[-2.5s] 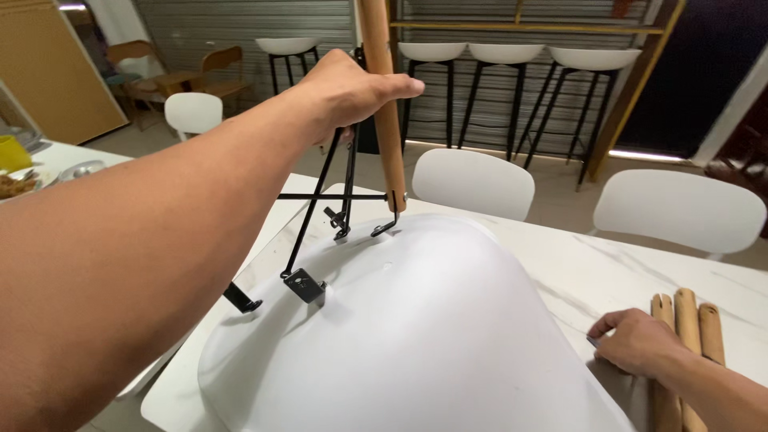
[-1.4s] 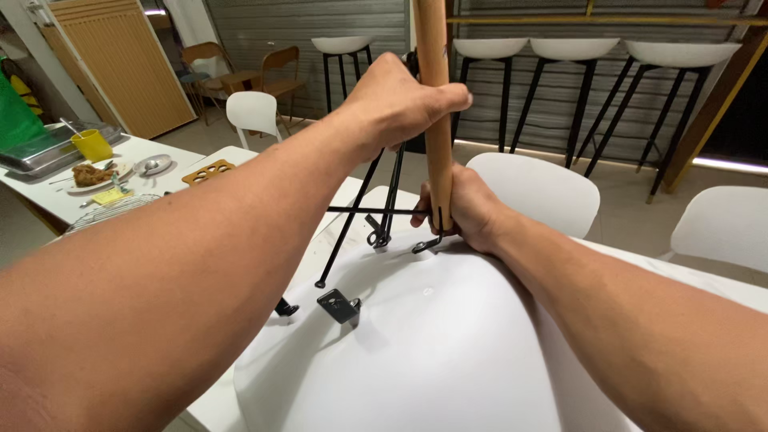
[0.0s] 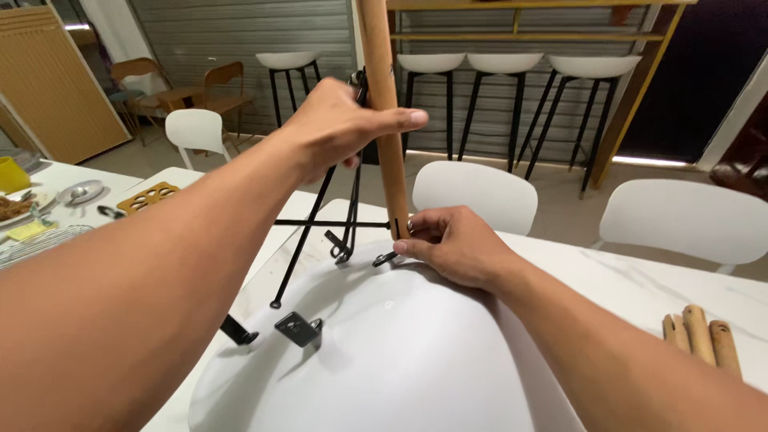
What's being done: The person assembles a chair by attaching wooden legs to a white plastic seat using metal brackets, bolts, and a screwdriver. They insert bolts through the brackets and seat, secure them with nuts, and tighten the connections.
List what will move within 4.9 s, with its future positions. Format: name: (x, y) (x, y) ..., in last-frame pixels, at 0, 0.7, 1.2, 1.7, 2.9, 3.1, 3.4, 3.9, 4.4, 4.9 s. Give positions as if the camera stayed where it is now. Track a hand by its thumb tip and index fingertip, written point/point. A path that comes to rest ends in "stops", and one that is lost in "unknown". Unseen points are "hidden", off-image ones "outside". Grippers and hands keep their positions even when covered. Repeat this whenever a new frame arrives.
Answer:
wooden chair leg: (382, 86) (373, 69) (378, 75) (382, 78) stops
silver Allen key: hidden hidden hidden (575, 242) (425, 78) (422, 68) (428, 68) (427, 68) (435, 71) (436, 68)
black metal cross brace: (310, 223) (303, 210) (308, 213) (313, 219) (324, 225) (317, 221) (321, 223) (321, 219) (325, 224) (326, 224)
black metal cross brace: (354, 204) (349, 192) (352, 196) (354, 198) (358, 202) (357, 197) (366, 192) (367, 185) (372, 190) (371, 191)
left hand: (418, 121)/(379, 135) (349, 66)/(355, 91) (349, 64)/(357, 80) (350, 60)/(371, 84) (358, 78)/(373, 85) (353, 75)/(366, 85) (355, 73)/(364, 86) (353, 67)/(365, 83) (355, 66)/(366, 90) (353, 65)/(363, 90)
right hand: (405, 248)/(406, 240) (615, 357)/(617, 360) (616, 359)/(622, 362) (578, 235)/(569, 249) (453, 83)/(448, 87) (459, 58)/(455, 68) (458, 50)/(456, 66) (458, 58)/(458, 99) (471, 52)/(454, 67) (468, 60)/(456, 60)

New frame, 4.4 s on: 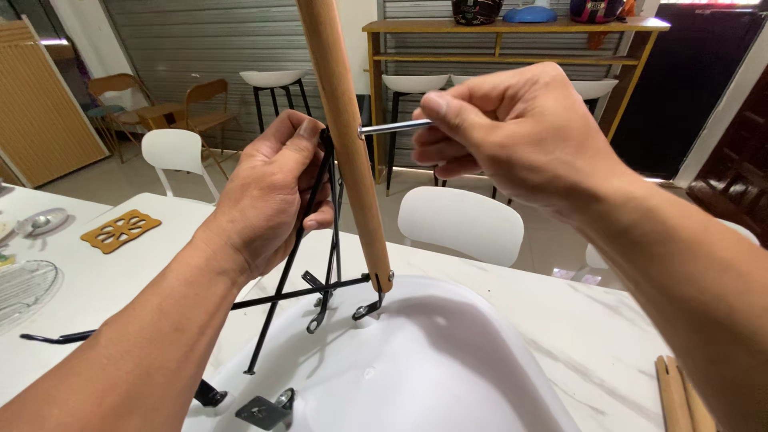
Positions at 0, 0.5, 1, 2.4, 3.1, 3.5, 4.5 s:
right hand: (437, 108)/(422, 121) (435, 115)/(424, 112) (442, 129)/(423, 87) (429, 106)/(424, 110) (429, 97)/(425, 115) (420, 91)/(416, 76) (427, 138)/(434, 132)

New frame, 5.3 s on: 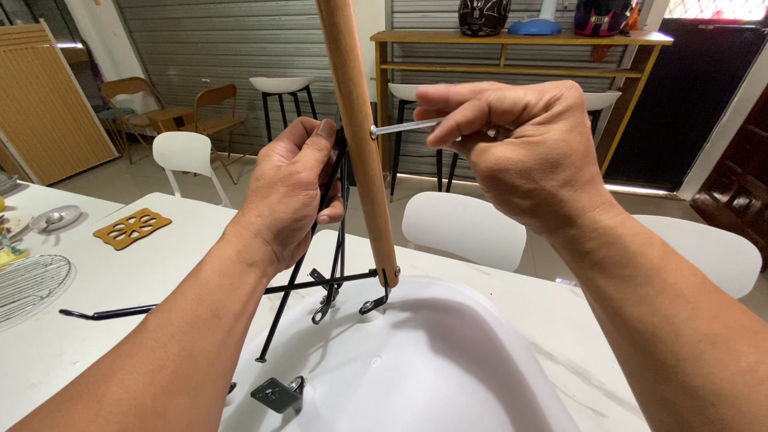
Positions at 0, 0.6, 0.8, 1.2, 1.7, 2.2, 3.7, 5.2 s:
silver Allen key: (413, 126) (416, 123) (413, 126) (409, 132) (410, 124) (417, 127) (415, 134) (398, 147)
black metal cross brace: (340, 250) (337, 252) (336, 253) (336, 251) (337, 250) (335, 251) (338, 249) (341, 296)
left hand: (327, 121)/(339, 150) (323, 121)/(335, 150) (324, 121)/(334, 150) (325, 120)/(333, 152) (324, 122)/(332, 151) (325, 121)/(333, 150) (324, 123)/(338, 152) (324, 144)/(330, 165)
right hand: (461, 135)/(434, 142) (454, 129)/(440, 110) (450, 134)/(446, 132) (443, 114)/(440, 121) (451, 98)/(439, 106) (454, 140)/(453, 130) (458, 150)/(438, 134) (412, 143)/(396, 148)

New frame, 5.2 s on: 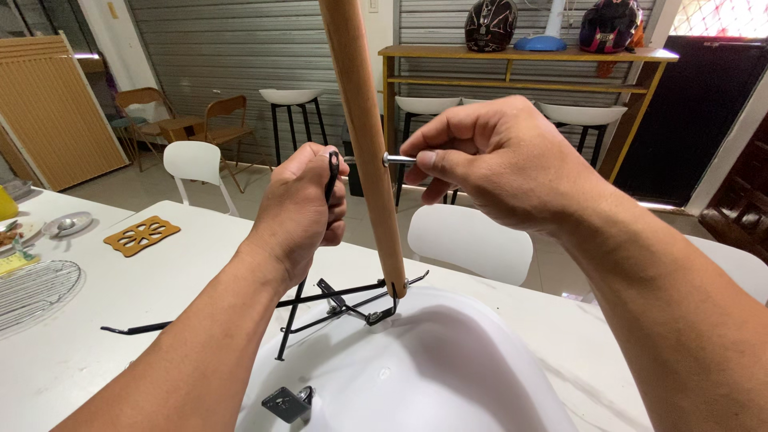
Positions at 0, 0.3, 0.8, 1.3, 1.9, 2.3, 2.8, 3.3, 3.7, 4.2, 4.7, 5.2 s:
wooden chair leg: (370, 158) (370, 154) (371, 151) (360, 157) (366, 163) (347, 193) (251, 338) (356, 419) outside stops
silver Allen key: (408, 160) (407, 156) (399, 151) (390, 156) (398, 164) (382, 199) (360, 302) (411, 406) outside stops
black metal cross brace: (295, 301) (293, 302) (251, 289) (211, 332) (228, 345) outside outside (30, 412) (65, 401) (159, 333) (560, 382) outside
long silver bolt: (385, 158) (385, 153) (386, 151) (376, 156) (381, 163) (366, 199) (339, 306) (373, 414) outside stops
left hand: (334, 155)/(340, 175) (327, 159)/(339, 171) (248, 137)/(264, 150) (271, 145)/(286, 172) (296, 146)/(310, 172) (306, 253)/(307, 287) (170, 244)/(168, 272) outside outside outside (382, 56)/(416, 64) (630, 309)/(641, 314)
right hand: (421, 156)/(405, 160) (434, 157)/(392, 150) (394, 146)/(378, 149) (395, 160)/(392, 157) (400, 162)/(389, 147) (382, 197)/(375, 190) (367, 299)/(364, 281) (398, 406)/(387, 386) (410, 427)/(412, 380) outside/(436, 388) outside/(557, 420) outside

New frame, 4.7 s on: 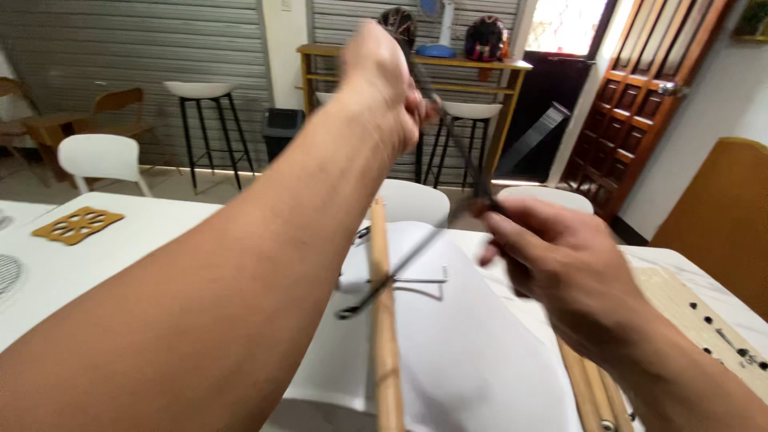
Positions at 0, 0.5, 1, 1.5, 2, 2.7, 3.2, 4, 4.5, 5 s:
black metal cross brace: (478, 198) (664, 315) (657, 367) (677, 369) (689, 366) (680, 364) (661, 338) hidden hidden hidden
black metal cross brace: (325, 241) (325, 241) (325, 241) (325, 241) (325, 241) (325, 241) (325, 241) (325, 241) (303, 237) (299, 230)
left hand: (379, 46)/(401, 50) (511, 204)/(516, 203) (565, 287)/(577, 294) (614, 324)/(623, 326) (614, 325)/(619, 330) (616, 344)/(620, 345) (632, 264)/(626, 261) (204, 217)/(202, 226) (282, 252)/(282, 249) (305, 250)/(306, 254)
right hand: (500, 220)/(478, 223) (678, 333)/(660, 340) (674, 376)/(668, 379) (687, 373)/(688, 369) (702, 368)/(698, 360) (692, 377)/(678, 362) (656, 335)/(646, 324) (370, 174)/(364, 172) (341, 146)/(341, 141) (350, 164)/(350, 159)

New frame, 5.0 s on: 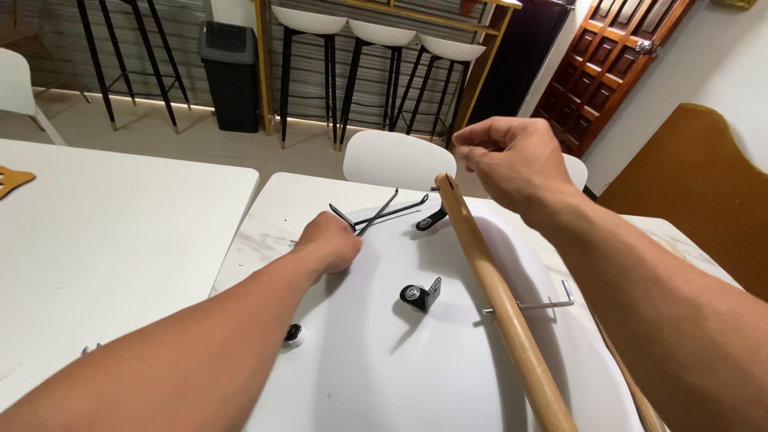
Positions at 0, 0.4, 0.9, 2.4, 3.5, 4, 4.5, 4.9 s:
wooden chair leg: (505, 310) (505, 310) (505, 310) (505, 310) (505, 310) (487, 301) (489, 297) (500, 303)
silver Allen key: (548, 305) (548, 305) (548, 305) (548, 305) (548, 305) (522, 291) (585, 213) (565, 268)
black metal cross brace: (355, 224) (384, 183) (417, 112) (693, 345) outside stops
long silver bolt: (518, 307) (518, 307) (518, 307) (518, 307) (518, 307) (502, 293) (510, 273) (523, 278)
left hand: (353, 244)/(352, 249) (368, 211)/(370, 214) (382, 151)/(382, 153) (752, 363)/(701, 348) (469, 351)/(456, 307) (545, 391)/(528, 309) (559, 332)/(511, 281) (572, 326)/(523, 279)
right hand: (465, 152)/(457, 141) (442, 157)/(438, 150) (464, 127)/(476, 94) (681, 349)/(683, 346) (612, 325)/(594, 290) (548, 313)/(538, 299) (604, 232)/(567, 231) (544, 266)/(534, 262)

